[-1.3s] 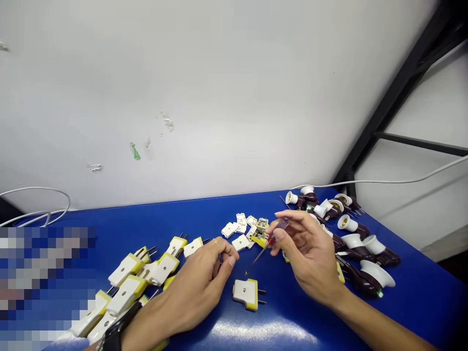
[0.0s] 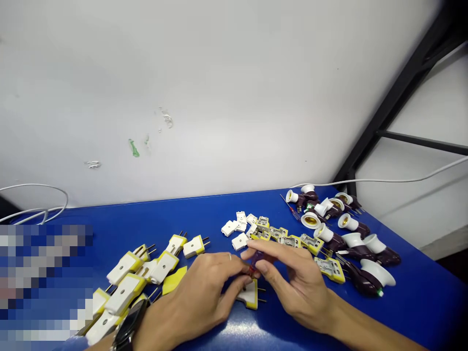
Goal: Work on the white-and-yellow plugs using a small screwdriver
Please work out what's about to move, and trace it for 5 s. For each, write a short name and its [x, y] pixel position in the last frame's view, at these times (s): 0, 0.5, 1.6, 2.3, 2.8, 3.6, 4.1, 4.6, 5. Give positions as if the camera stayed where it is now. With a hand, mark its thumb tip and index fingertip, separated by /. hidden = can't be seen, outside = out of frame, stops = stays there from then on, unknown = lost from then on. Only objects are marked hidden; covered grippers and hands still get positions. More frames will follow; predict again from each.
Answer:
small purple-handled screwdriver: [255, 263] [253, 270] [258, 274] [256, 269] [259, 270] [315, 228] [308, 238] [307, 231] [308, 233]
white-and-yellow plug: [249, 292] [250, 296] [253, 299] [252, 295] [252, 296] [194, 229] [190, 227] stops
left hand: [246, 275]/[248, 286] [247, 279]/[249, 292] [253, 287]/[246, 293] [244, 276]/[243, 296] [240, 278]/[241, 297] [191, 232]/[193, 226] [203, 232]/[206, 223] [234, 249]/[235, 249] [228, 252]/[230, 251]
right hand: [257, 265]/[247, 248] [255, 274]/[239, 262] [244, 283]/[251, 277] [253, 273]/[248, 264] [249, 273]/[254, 269] [307, 237]/[312, 232] [314, 246]/[305, 235] [308, 240]/[303, 229] [314, 247]/[304, 230]

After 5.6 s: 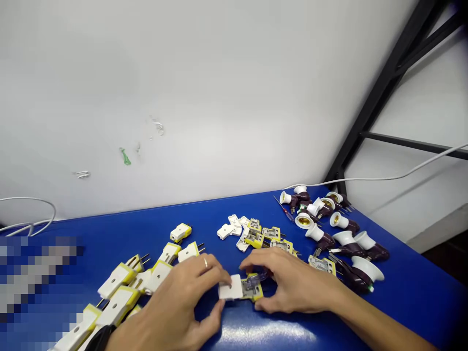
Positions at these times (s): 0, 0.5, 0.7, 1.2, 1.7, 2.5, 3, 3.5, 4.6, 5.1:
small purple-handled screwdriver: [263, 276] [264, 282] [262, 281] [261, 287] [261, 287] [279, 240] [257, 244] [257, 242] [259, 263] [249, 266]
yellow plug body: [252, 287] [248, 290] [248, 290] [247, 292] [247, 293] [243, 293] [243, 293] [243, 293] [242, 293] [244, 297]
white plug cover: [230, 288] [243, 288] [243, 289] [241, 288] [240, 289] [240, 292] [240, 292] [240, 292] [239, 292] [242, 297]
tiny metal screw: hidden hidden hidden hidden hidden hidden [232, 271] [229, 268] [240, 290] hidden
left hand: [216, 296]/[231, 287] [231, 298]/[245, 293] [232, 298]/[246, 296] [230, 302]/[252, 291] [231, 302]/[250, 292] [212, 274]/[215, 282] [228, 267]/[235, 272] [228, 269]/[229, 279] [236, 300]/[248, 278] [238, 282]/[242, 288]
right hand: [261, 310]/[241, 272] [262, 313]/[244, 273] [260, 313]/[243, 274] [258, 315]/[236, 268] [258, 312]/[237, 272] [274, 228]/[263, 231] [269, 221]/[264, 231] [267, 222]/[263, 232] [255, 256]/[248, 254] [245, 269]/[234, 253]

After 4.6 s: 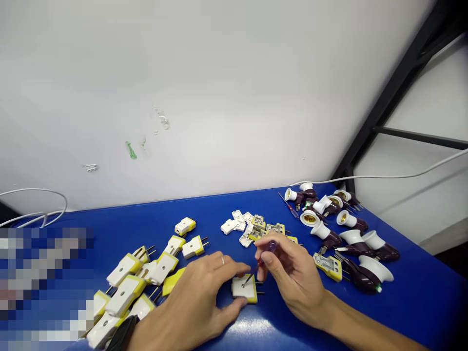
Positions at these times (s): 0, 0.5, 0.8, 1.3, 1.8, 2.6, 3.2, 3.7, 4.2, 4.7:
small purple-handled screwdriver: [263, 259] [253, 261] [255, 266] [248, 264] [252, 264] [263, 267] [260, 274] [258, 269] stops
yellow plug body: [246, 288] [248, 291] [250, 295] [249, 294] [251, 292] [251, 296] stops
white plug cover: [243, 287] [246, 291] [248, 293] [246, 293] [248, 291] [247, 296] stops
left hand: [240, 294]/[252, 274] [242, 276]/[246, 283] [245, 278]/[239, 292] [241, 276]/[247, 291] [241, 281]/[248, 290] [243, 281]/[245, 295] stops
right hand: [260, 252]/[253, 250] [249, 265]/[238, 248] [240, 272]/[244, 273] [251, 263]/[240, 250] [251, 264]/[243, 256] [249, 270]/[267, 274] [252, 280]/[243, 265] [252, 273]/[241, 269] [253, 274]/[248, 272] [250, 273]/[252, 276]

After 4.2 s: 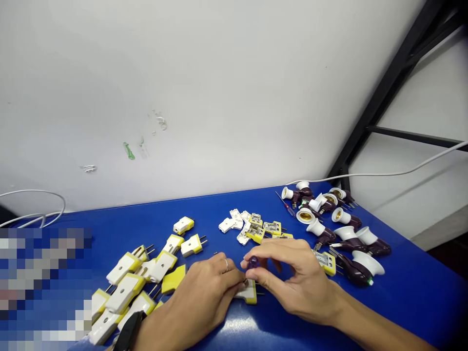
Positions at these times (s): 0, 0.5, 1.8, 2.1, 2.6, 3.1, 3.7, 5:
small purple-handled screwdriver: [253, 264] [253, 265] [282, 209] [283, 211] [281, 219] [279, 229] [263, 235] [249, 269]
yellow plug body: [248, 292] [249, 291] [238, 276] [237, 272] [242, 284] [232, 268] [246, 289] [246, 294]
white plug cover: [245, 291] [246, 290] [235, 276] [234, 272] [239, 283] [229, 266] [243, 288] [243, 292]
left hand: [238, 278]/[246, 288] [238, 279]/[244, 290] [229, 280]/[241, 272] [227, 276]/[239, 267] [231, 290]/[243, 280] [223, 272]/[232, 267] [237, 296]/[245, 286] [241, 293]/[242, 289]
right hand: [248, 268]/[243, 266] [246, 268]/[247, 270] [275, 217]/[270, 211] [275, 214]/[271, 213] [271, 221]/[271, 221] [277, 244]/[276, 229] [261, 237]/[254, 229] [241, 274]/[250, 280]

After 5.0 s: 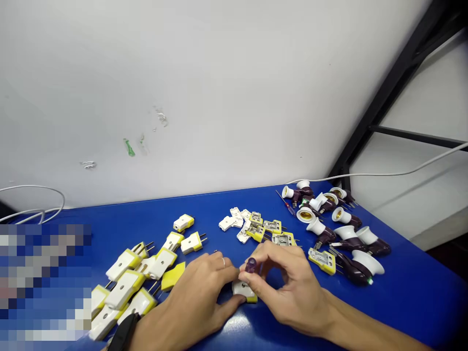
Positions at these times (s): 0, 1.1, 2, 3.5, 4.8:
small purple-handled screwdriver: [251, 267] [288, 229] [253, 273] [270, 243] [264, 226]
yellow plug body: [246, 292] [194, 226] hidden [192, 225] [192, 225]
white plug cover: [244, 290] [191, 224] hidden [190, 224] [190, 224]
yellow plug body: [283, 240] [284, 241] [243, 279] stops
white plug cover: [226, 223] [226, 223] [223, 221] [239, 278] [239, 278]
left hand: [241, 291]/[242, 286] [192, 224]/[190, 222] [222, 226]/[224, 221] [215, 257]/[220, 260] [235, 255]/[242, 254]
right hand: [242, 271]/[251, 277] [285, 249]/[285, 229] [245, 302]/[242, 265] [257, 246]/[257, 250] [277, 214]/[268, 220]

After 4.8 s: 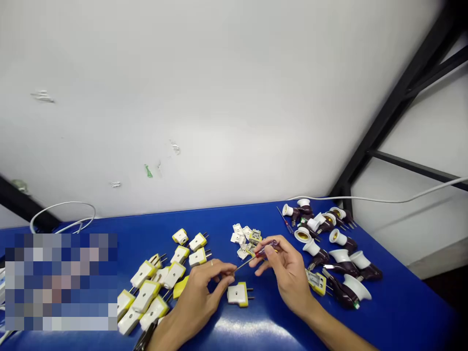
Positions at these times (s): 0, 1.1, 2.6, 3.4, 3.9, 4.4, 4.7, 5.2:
small purple-handled screwdriver: [256, 253] [259, 258] [247, 274] [239, 274] stops
left hand: [233, 274]/[239, 273] [231, 278]/[238, 275] [235, 286]/[242, 293] [232, 285]/[235, 299] stops
right hand: [266, 244]/[260, 247] [263, 253]/[258, 255] [241, 277]/[233, 268] [239, 283]/[231, 266] [238, 285]/[228, 272] [237, 283]/[230, 279] [236, 283]/[230, 275] [237, 279]/[231, 275]

